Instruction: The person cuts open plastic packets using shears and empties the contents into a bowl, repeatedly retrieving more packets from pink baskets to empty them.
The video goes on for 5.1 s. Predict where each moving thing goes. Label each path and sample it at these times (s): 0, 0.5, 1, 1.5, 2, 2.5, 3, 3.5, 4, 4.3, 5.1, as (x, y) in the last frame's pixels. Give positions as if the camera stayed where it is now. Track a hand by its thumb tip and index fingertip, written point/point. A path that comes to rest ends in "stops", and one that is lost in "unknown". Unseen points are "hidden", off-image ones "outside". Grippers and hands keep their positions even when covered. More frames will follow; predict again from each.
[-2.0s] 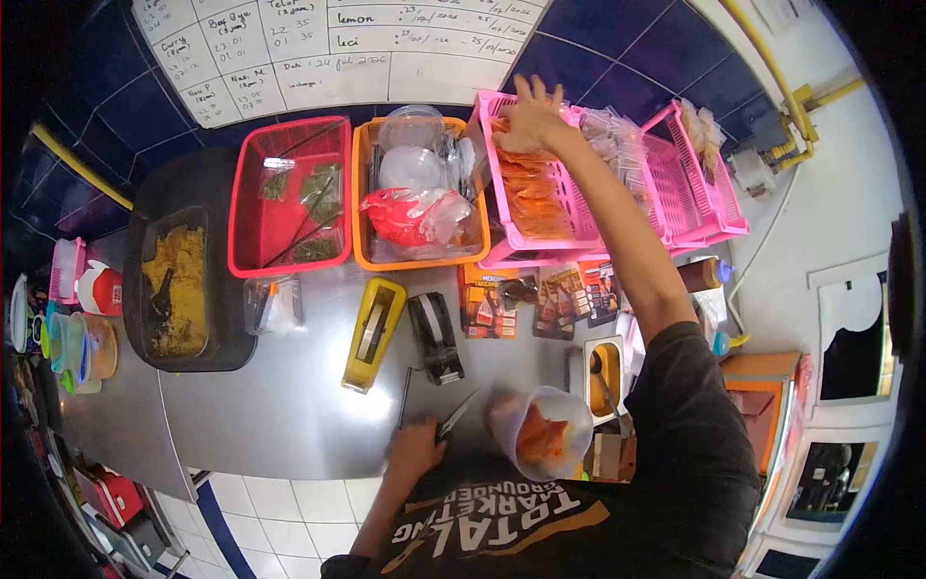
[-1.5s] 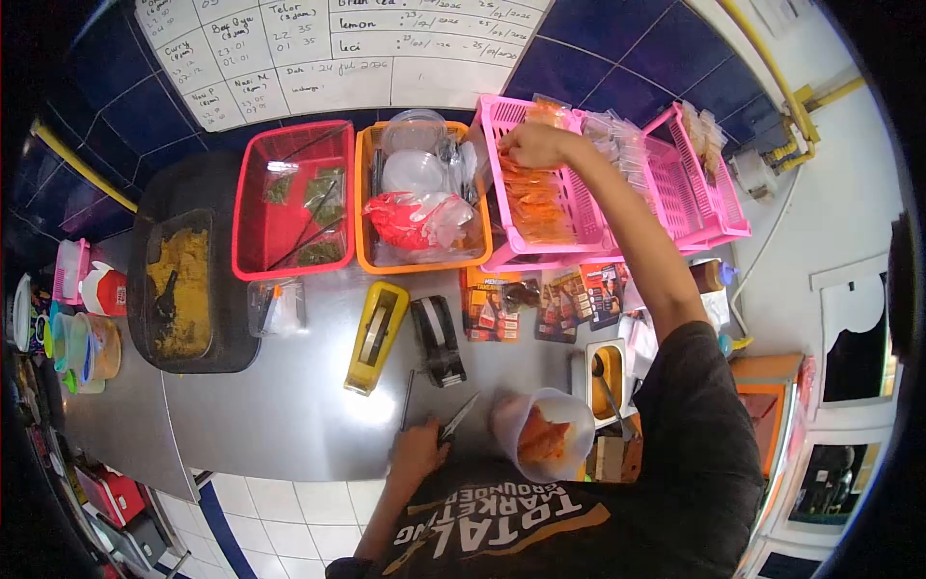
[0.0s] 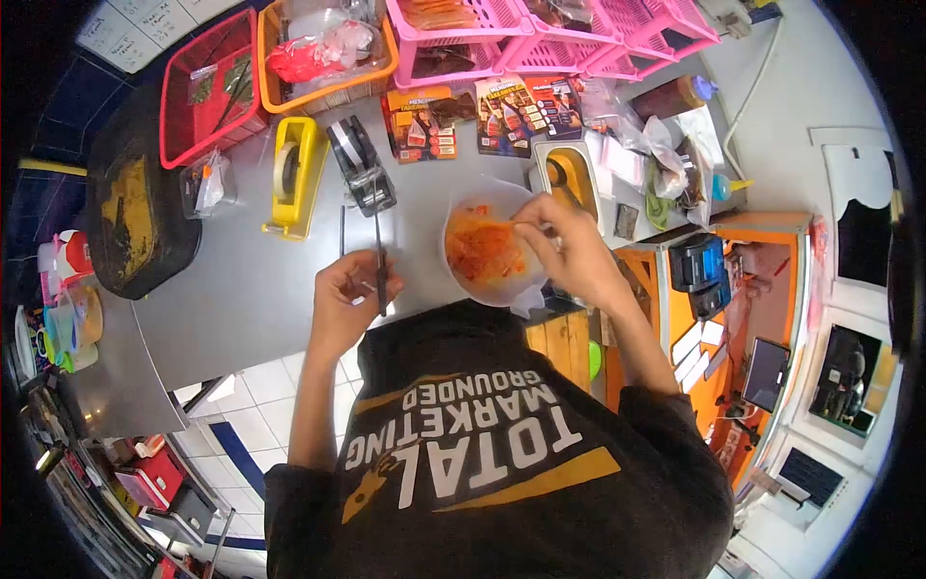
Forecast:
black-handled scissors: (380, 261) (460, 198) (504, 175) (495, 171) (477, 124) (441, 121) (387, 279) (442, 271) (443, 272) (447, 273) (461, 286)
clear packet of orange food: (489, 243) (502, 238) (522, 233) (523, 237) (515, 210) (495, 200) (524, 188) (515, 193) (518, 194) (517, 202) (510, 221)
left hand: (401, 285)/(388, 268) (451, 237)/(444, 214) (503, 220)/(491, 198) (503, 220)/(487, 198) (499, 167)/(483, 156) (470, 165)/(454, 155) (369, 311)/(339, 294) (411, 306)/(390, 281) (407, 299)/(391, 273) (409, 301)/(396, 278) (423, 315)/(406, 292)
right hand: (526, 231)/(528, 227) (541, 233)/(543, 226) (557, 234)/(573, 222) (565, 235)/(574, 229) (533, 254)/(556, 220) (508, 262)/(506, 237) (546, 249)/(540, 199) (546, 268)/(532, 207) (549, 268)/(535, 213) (550, 275)/(540, 212) (547, 295)/(531, 228)

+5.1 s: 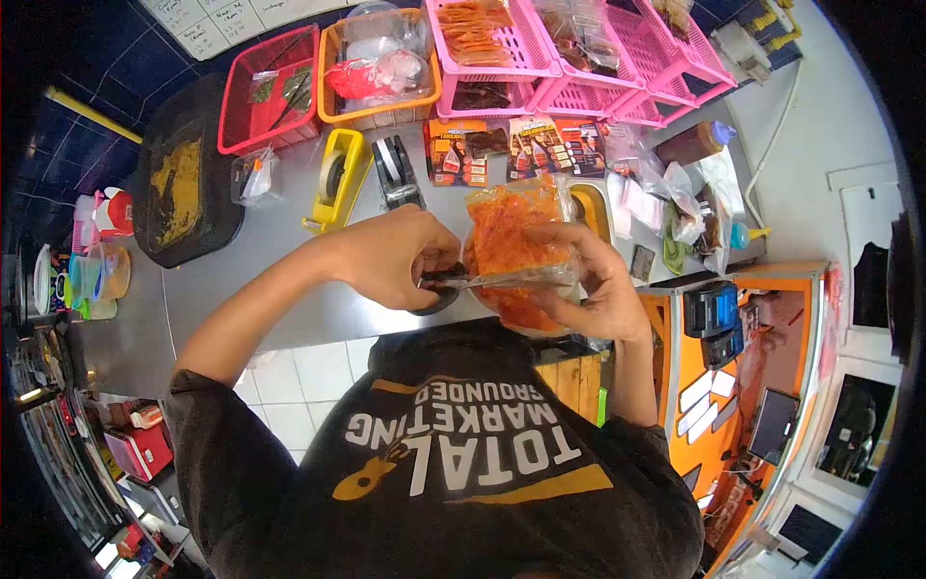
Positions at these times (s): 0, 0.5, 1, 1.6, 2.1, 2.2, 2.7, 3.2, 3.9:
black-handled scissors: (470, 281) (471, 293) (496, 298) (503, 301) (496, 291) (495, 292) (512, 269) (409, 194) (391, 189)
clear packet of orange food: (518, 229) (508, 236) (503, 247) (497, 253) (495, 241) (495, 239) (483, 219) outside outside
left hand: (433, 302)/(422, 281) (435, 308)/(435, 288) (443, 312)/(443, 294) (465, 323)/(488, 271) (460, 314)/(452, 298) (459, 311)/(463, 284) (474, 298)/(491, 258) (417, 231)/(415, 215) (400, 214)/(399, 207)
right hand: (547, 299)/(536, 235) (541, 302)/(526, 243) (533, 316)/(520, 250) (526, 316)/(505, 252) (528, 303)/(505, 234) (524, 306)/(501, 236) (518, 278)/(496, 204) outside outside

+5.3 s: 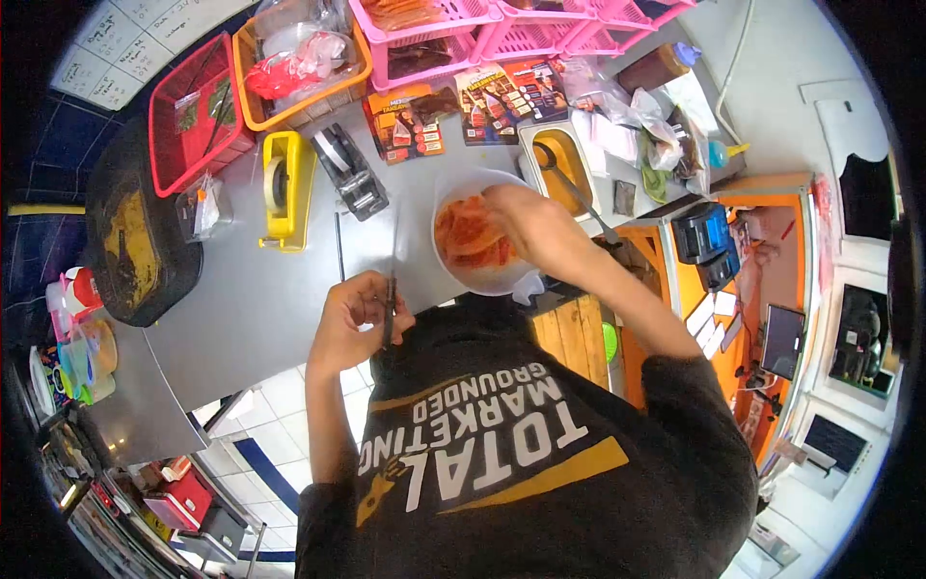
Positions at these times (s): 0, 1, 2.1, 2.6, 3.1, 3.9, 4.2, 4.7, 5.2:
black-handled scissors: (391, 292) (428, 250) (432, 250) (434, 249) (437, 254) (446, 259) (445, 262) (448, 264) (467, 267)
clear packet of orange food: (475, 232) (497, 180) (500, 188) (506, 183) (502, 188) (502, 197) (507, 194) (505, 199) (493, 216)
left hand: (409, 314)/(394, 298) (399, 280)/(378, 261) (402, 278)/(381, 262) (403, 278)/(384, 268) (401, 281)/(388, 271) (412, 287)/(395, 279) (417, 290)/(394, 282) (416, 292)/(401, 287) (425, 298)/(419, 288)
right hand: (500, 224)/(497, 213) (535, 162)/(530, 163) (527, 237)/(510, 185) (536, 234)/(518, 178) (530, 244)/(511, 192) (531, 255)/(512, 194) (532, 252)/(516, 192) (534, 255)/(515, 195) (532, 271)/(509, 202)

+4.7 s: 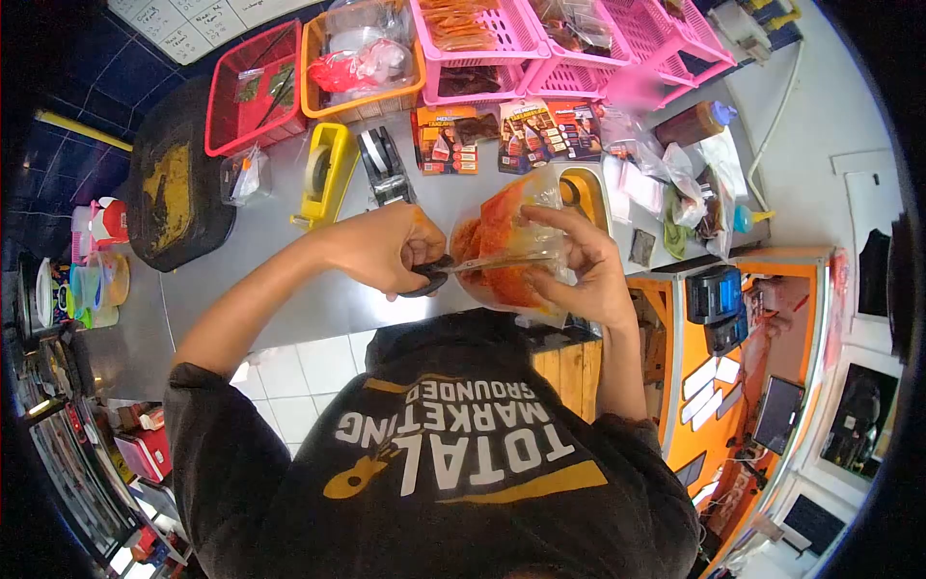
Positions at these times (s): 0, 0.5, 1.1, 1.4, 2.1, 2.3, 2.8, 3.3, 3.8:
black-handled scissors: (456, 266) (472, 272) (484, 282) (487, 279) (488, 277) (490, 280) (501, 277) (489, 261) (473, 239)
clear packet of orange food: (518, 217) (504, 230) (496, 237) (495, 233) (494, 235) (494, 237) (497, 236) (481, 219) (467, 204)
left hand: (421, 286)/(409, 279) (428, 293)/(425, 282) (447, 300)/(435, 285) (455, 295)/(440, 278) (454, 290)/(443, 280) (454, 292)/(442, 284) (464, 292)/(452, 282) (464, 285)/(457, 275) (458, 276)/(470, 258)
right hand: (536, 275)/(527, 215) (532, 288)/(520, 220) (525, 289)/(509, 222) (525, 288)/(505, 220) (525, 287)/(498, 218) (520, 286)/(496, 217) (513, 288)/(491, 215) (496, 271)/(476, 200) (476, 249)/(447, 184)

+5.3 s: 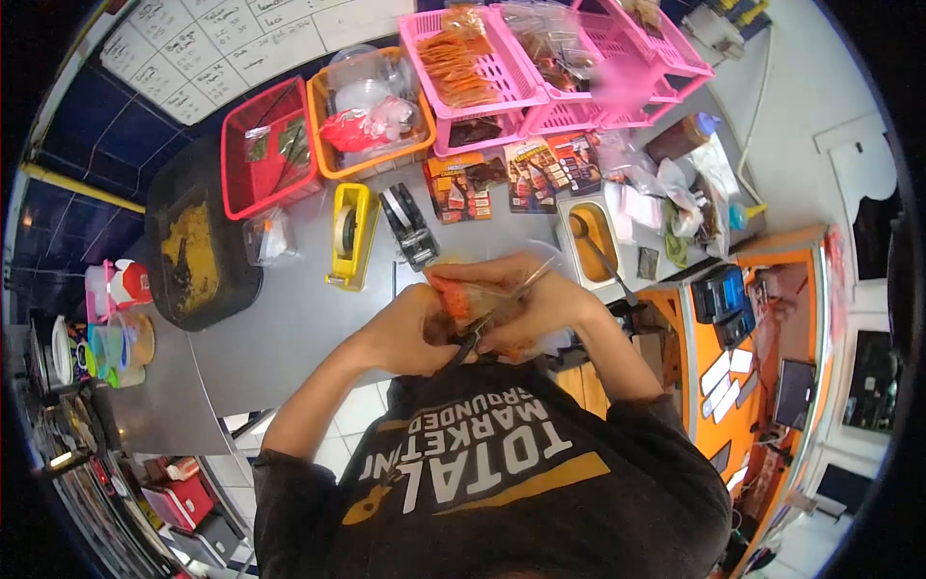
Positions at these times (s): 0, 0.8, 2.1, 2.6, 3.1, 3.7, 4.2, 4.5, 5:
black-handled scissors: (485, 321) (475, 315) (445, 301) (458, 318) stops
clear packet of orange food: (463, 294) (480, 231) (524, 278) (543, 290) (530, 212) (446, 31) hidden hidden hidden
clear twin packet of orange food: hidden hidden hidden hidden hidden (532, 263) (507, 288) stops
left hand: (475, 357)/(479, 333) (461, 347)/(464, 322) (446, 319)/(437, 301) (464, 320)/(458, 309) (518, 209)/(517, 198) (433, 24)/(431, 20) (465, 68)/(463, 52) (496, 213)/(500, 203) (503, 283)/(507, 271)
right hand: (486, 347)/(442, 275) (494, 323)/(470, 271) (557, 280)/(552, 270) (565, 278)/(552, 261) (574, 226)/(567, 204) (574, 283)/(573, 273) (530, 301)/(530, 300) (530, 311)/(530, 298) (524, 314)/(522, 292)

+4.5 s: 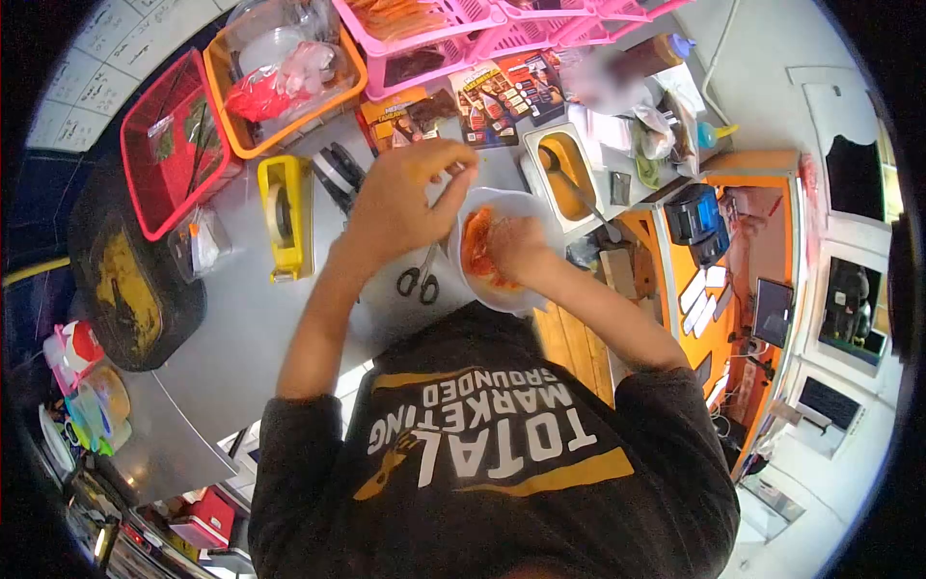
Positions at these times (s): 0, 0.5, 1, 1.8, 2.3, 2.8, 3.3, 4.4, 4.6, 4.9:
clear twin packet of orange food: (480, 242) (484, 246) (491, 259) (507, 262) (529, 272) (516, 259) (556, 288) (549, 292) (553, 297) (549, 288)
left hand: (468, 174)/(470, 160) (485, 257)/(488, 241) (482, 272)/(488, 250) (483, 232)/(481, 229) (477, 259)/(463, 262) (497, 254)/(503, 249) (545, 263)/(547, 238) (562, 248)/(546, 266) (558, 251)/(541, 272) (556, 254)/(533, 270)
right hand: (506, 262)/(503, 246) (501, 268)/(494, 242) (505, 247)/(502, 236) (541, 272)/(533, 257) (547, 262)/(522, 251) (562, 265)/(536, 251) (572, 274)/(565, 264) (570, 252)/(559, 261) (580, 253)/(574, 261) (575, 255)/(569, 259)

